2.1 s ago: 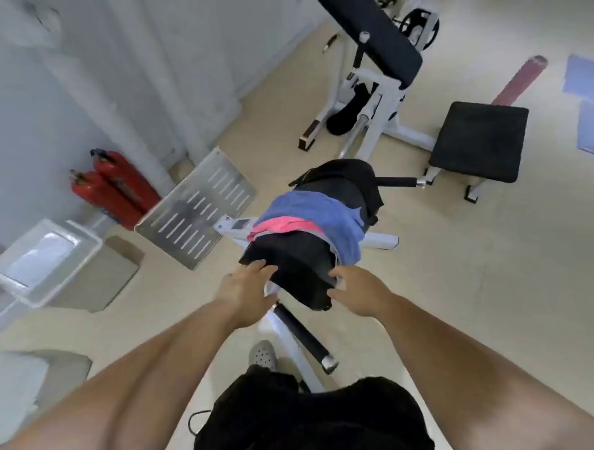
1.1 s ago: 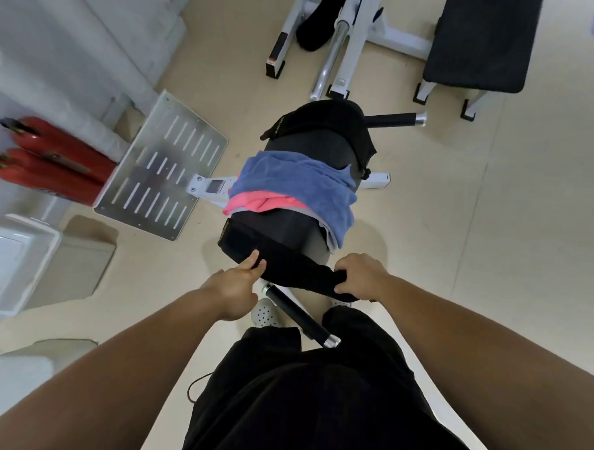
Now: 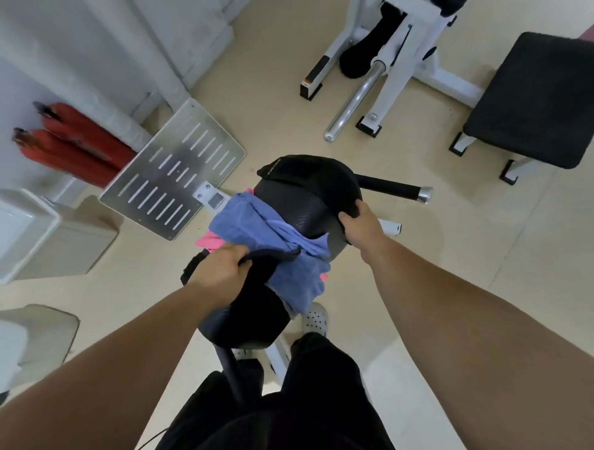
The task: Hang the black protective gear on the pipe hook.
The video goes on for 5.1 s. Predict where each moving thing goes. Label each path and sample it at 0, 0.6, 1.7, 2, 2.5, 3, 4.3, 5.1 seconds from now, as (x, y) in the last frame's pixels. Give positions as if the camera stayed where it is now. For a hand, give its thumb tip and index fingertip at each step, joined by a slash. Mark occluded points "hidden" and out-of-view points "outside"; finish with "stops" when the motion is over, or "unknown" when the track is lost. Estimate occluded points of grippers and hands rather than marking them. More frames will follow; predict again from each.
black protective wrap: (252, 271) (250, 278) (157, 273) (71, 265) outside (52, 391) outside outside
black protective wrap: (320, 178) (320, 176) (91, 93) outside outside outside outside outside
left hand: (247, 257)/(245, 262) (249, 258)/(246, 266) (62, 299)/(61, 317) outside outside outside outside outside
right hand: (338, 211)/(352, 201) (336, 214)/(357, 209) outside outside outside outside outside outside

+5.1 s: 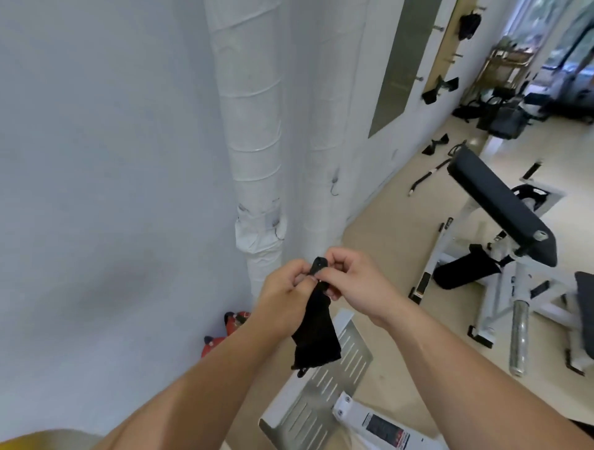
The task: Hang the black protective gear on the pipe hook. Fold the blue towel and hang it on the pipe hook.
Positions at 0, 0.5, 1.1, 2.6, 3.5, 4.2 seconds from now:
black protective wrap: (316, 329) (315, 279) (334, 247) (324, 241) stops
black protective wrap: (317, 334) (319, 280) (337, 248) (327, 243) stops
left hand: (310, 278)/(324, 285) (335, 217)/(339, 223) (337, 208)/(340, 211) (327, 204)/(321, 195) (388, 369)/(378, 345) outside
right hand: (316, 273)/(325, 278) (345, 219)/(353, 222) (343, 207)/(345, 207) (347, 203)/(345, 205) (461, 418)/(463, 403) outside

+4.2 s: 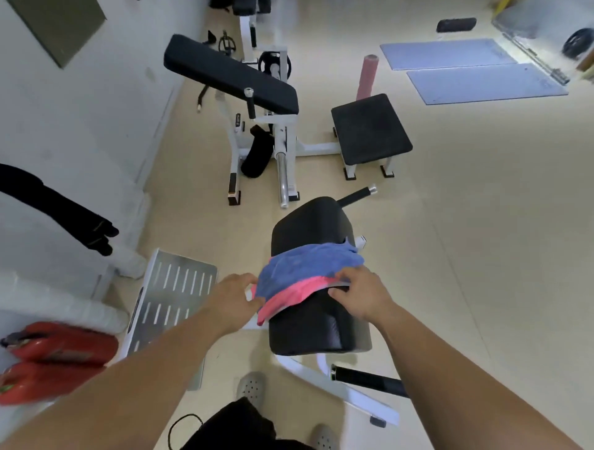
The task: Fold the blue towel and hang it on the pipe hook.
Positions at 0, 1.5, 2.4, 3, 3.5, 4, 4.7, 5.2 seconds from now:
blue towel: (306, 263) (307, 252) (291, 247) (238, 309) (78, 402) (50, 378) (41, 362) (66, 363)
left hand: (261, 298)/(257, 283) (293, 253)/(299, 237) (258, 234)/(267, 231) (161, 303)/(173, 309) (41, 369)/(37, 365) outside outside (14, 337)/(20, 347)
right hand: (331, 288)/(332, 279) (324, 244)/(327, 244) (339, 214)/(336, 227) (263, 236)/(261, 235) (68, 348)/(70, 361) (102, 317)/(103, 328) (65, 309)/(56, 327) (90, 302)/(75, 288)

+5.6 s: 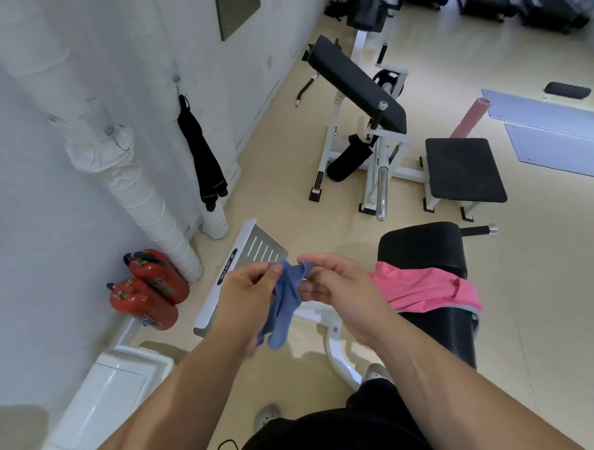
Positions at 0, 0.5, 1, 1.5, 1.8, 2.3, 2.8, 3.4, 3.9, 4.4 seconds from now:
blue towel: (284, 302) (288, 326) (279, 336) (274, 303) (269, 299) (286, 277) (276, 298) (287, 302) (294, 314) (277, 319)
left hand: (277, 264)/(286, 283) (273, 279)/(278, 294) (287, 294)/(289, 297) (238, 258)/(245, 268) (206, 249)/(211, 260) (197, 254)/(203, 265) (196, 258)/(204, 270) (261, 288)/(268, 295) (275, 288)/(284, 296) (263, 292)/(272, 292)
right hand: (316, 274)/(298, 263) (281, 295)/(293, 290) (289, 298)/(304, 279) (308, 314)/(325, 309) (333, 305)/(341, 299) (356, 259)/(364, 270) (361, 266)/(357, 270) (302, 285)/(314, 295) (288, 294)/(288, 299) (303, 303)/(295, 278)

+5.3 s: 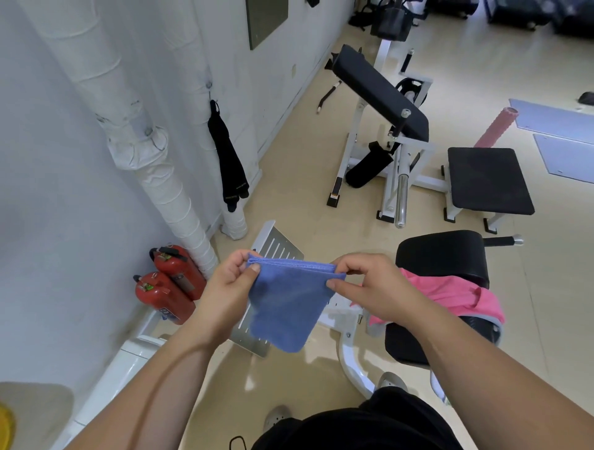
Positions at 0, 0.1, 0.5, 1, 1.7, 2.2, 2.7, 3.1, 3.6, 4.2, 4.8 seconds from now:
blue towel: (290, 302) (295, 297) (306, 302) (294, 287) (260, 281) (271, 298) (222, 289) (196, 292) (212, 205) (203, 162) (187, 157)
left hand: (255, 263)/(266, 266) (257, 265)/(266, 267) (293, 288)/(316, 242) (273, 255)/(311, 248) (173, 282)/(190, 251) (220, 306)/(219, 264) (227, 297)/(222, 262) (181, 297)/(177, 247) (185, 201)/(174, 198) (201, 174)/(186, 157) (181, 167)/(173, 166)
right hand: (331, 282)/(339, 286) (333, 281)/(340, 280) (328, 263)/(333, 240) (313, 301)/(303, 295) (331, 285)/(324, 282) (318, 269)/(318, 265) (230, 280)/(227, 268) (202, 279)/(199, 246) (219, 177)/(211, 154) (218, 161)/(203, 145) (201, 157)/(201, 151)

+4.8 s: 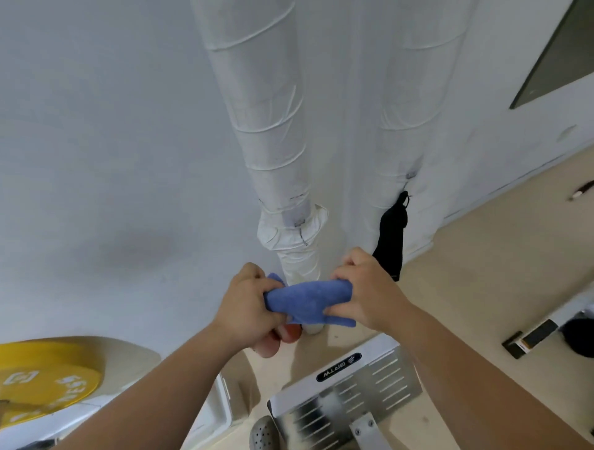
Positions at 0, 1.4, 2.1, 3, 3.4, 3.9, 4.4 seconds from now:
blue towel: (309, 301) (301, 230) (300, 231) (301, 229) (303, 229) (303, 233) (303, 233)
left hand: (289, 318)/(288, 299) (293, 243)/(284, 225) (303, 243)/(284, 231) (298, 238)/(286, 214) (298, 240)/(285, 215) (299, 254)/(279, 227) (284, 289)/(265, 249)
right hand: (325, 312)/(336, 292) (313, 234)/(317, 219) (310, 238)/(315, 219) (311, 223)/(310, 196) (311, 224)/(314, 195) (314, 239)/(322, 205) (328, 284)/(341, 244)

